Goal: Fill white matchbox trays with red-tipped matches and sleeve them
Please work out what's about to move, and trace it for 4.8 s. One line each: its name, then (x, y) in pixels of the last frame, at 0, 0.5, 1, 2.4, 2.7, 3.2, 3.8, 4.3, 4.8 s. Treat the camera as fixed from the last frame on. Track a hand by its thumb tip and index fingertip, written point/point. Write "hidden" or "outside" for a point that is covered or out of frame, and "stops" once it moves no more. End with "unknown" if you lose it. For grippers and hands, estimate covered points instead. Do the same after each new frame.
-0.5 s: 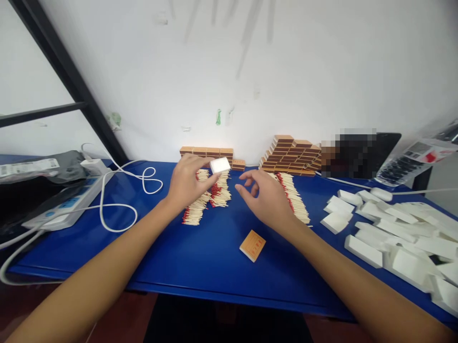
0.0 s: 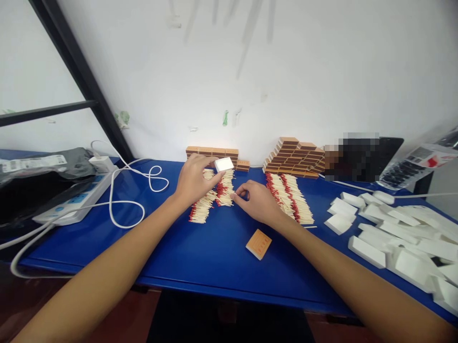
white matchbox tray: (224, 164) (224, 169) (239, 188) (242, 188) (244, 187) (243, 187) (245, 193) (250, 197) (251, 195)
small bunch of red-tipped matches: (233, 194) (238, 191) (247, 183) (250, 190) (249, 191) (254, 187) (250, 180) (244, 188) (248, 179)
left hand: (222, 171)/(221, 162) (224, 176)/(221, 166) (236, 195)/(235, 184) (238, 197)/(240, 180) (240, 198)/(241, 181) (240, 197)/(240, 181) (243, 202)/(243, 187) (248, 209)/(246, 194) (248, 206)/(249, 191)
right hand: (232, 195)/(238, 199) (240, 192)/(243, 198) (251, 185)/(253, 190) (254, 193)/(257, 199) (252, 194)/(256, 201) (256, 189)/(262, 199) (255, 183)/(257, 189) (247, 189)/(248, 194) (252, 183)/(252, 189)

